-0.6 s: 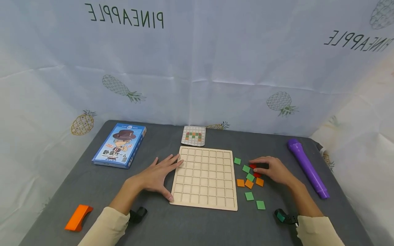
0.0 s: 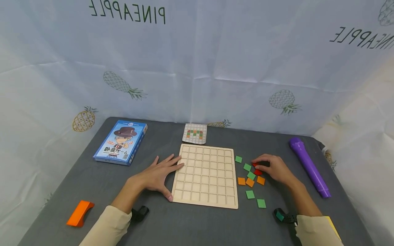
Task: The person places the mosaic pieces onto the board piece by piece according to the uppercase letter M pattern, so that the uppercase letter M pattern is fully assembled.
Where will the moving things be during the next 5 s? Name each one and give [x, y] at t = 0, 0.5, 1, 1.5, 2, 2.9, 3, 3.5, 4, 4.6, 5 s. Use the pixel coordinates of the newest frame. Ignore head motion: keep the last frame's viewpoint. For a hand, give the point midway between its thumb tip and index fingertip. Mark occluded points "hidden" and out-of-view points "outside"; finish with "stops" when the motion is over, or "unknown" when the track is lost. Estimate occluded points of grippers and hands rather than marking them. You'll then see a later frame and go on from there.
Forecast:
red quarter-circle tile: [255, 164] [255, 164] [250, 156] [235, 155] [218, 157] [196, 161] [194, 163] [192, 163] stops
right hand: [256, 166] [255, 167] [250, 159] [235, 157] [216, 160] [194, 164] [193, 165] stops

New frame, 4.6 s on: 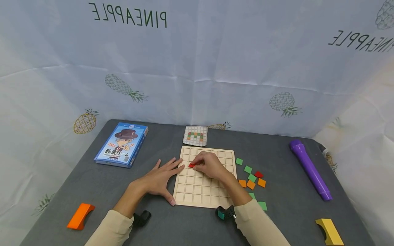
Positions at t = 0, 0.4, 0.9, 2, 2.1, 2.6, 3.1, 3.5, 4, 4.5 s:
right hand: [191, 168] [192, 168] [192, 168] [192, 167] [193, 167] [203, 164] [224, 158] [238, 157] [239, 162] [238, 165]

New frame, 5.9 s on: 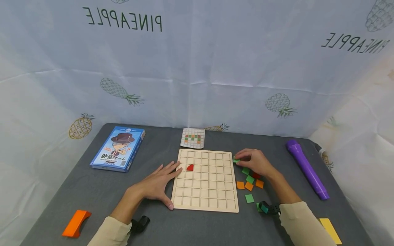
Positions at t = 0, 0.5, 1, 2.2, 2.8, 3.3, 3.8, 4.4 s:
green square tile: [236, 161] [226, 161] [216, 162] [199, 168] stops
right hand: [236, 163] [226, 165] [216, 166] [198, 170] stops

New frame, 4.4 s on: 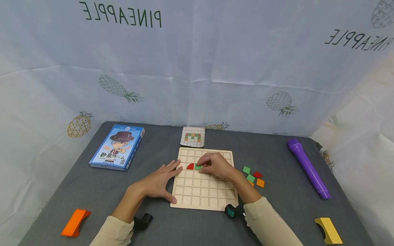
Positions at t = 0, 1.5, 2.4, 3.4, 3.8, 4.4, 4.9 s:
orange square tile: [241, 184] [241, 184] [241, 184] [241, 184] [241, 183] [239, 177] [227, 169]
right hand: [197, 171] [244, 164] [245, 182] [242, 189] [243, 188] [240, 182] [227, 173]

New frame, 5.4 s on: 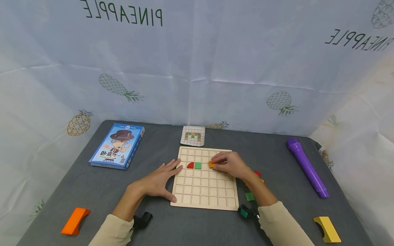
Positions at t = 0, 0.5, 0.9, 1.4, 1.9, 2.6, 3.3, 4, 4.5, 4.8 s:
right hand: [212, 167] [205, 168] [204, 169] [204, 170] [204, 170] [215, 165] [242, 163] [249, 167] [248, 171] [247, 173]

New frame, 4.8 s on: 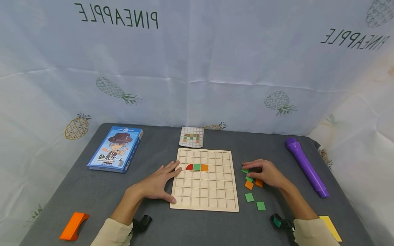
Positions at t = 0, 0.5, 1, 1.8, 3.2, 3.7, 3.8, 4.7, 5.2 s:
green square tile: [245, 170] [243, 174] [245, 174] [246, 166] [212, 167] stops
right hand: [246, 174] [244, 174] [244, 176] [246, 169] [212, 170] stops

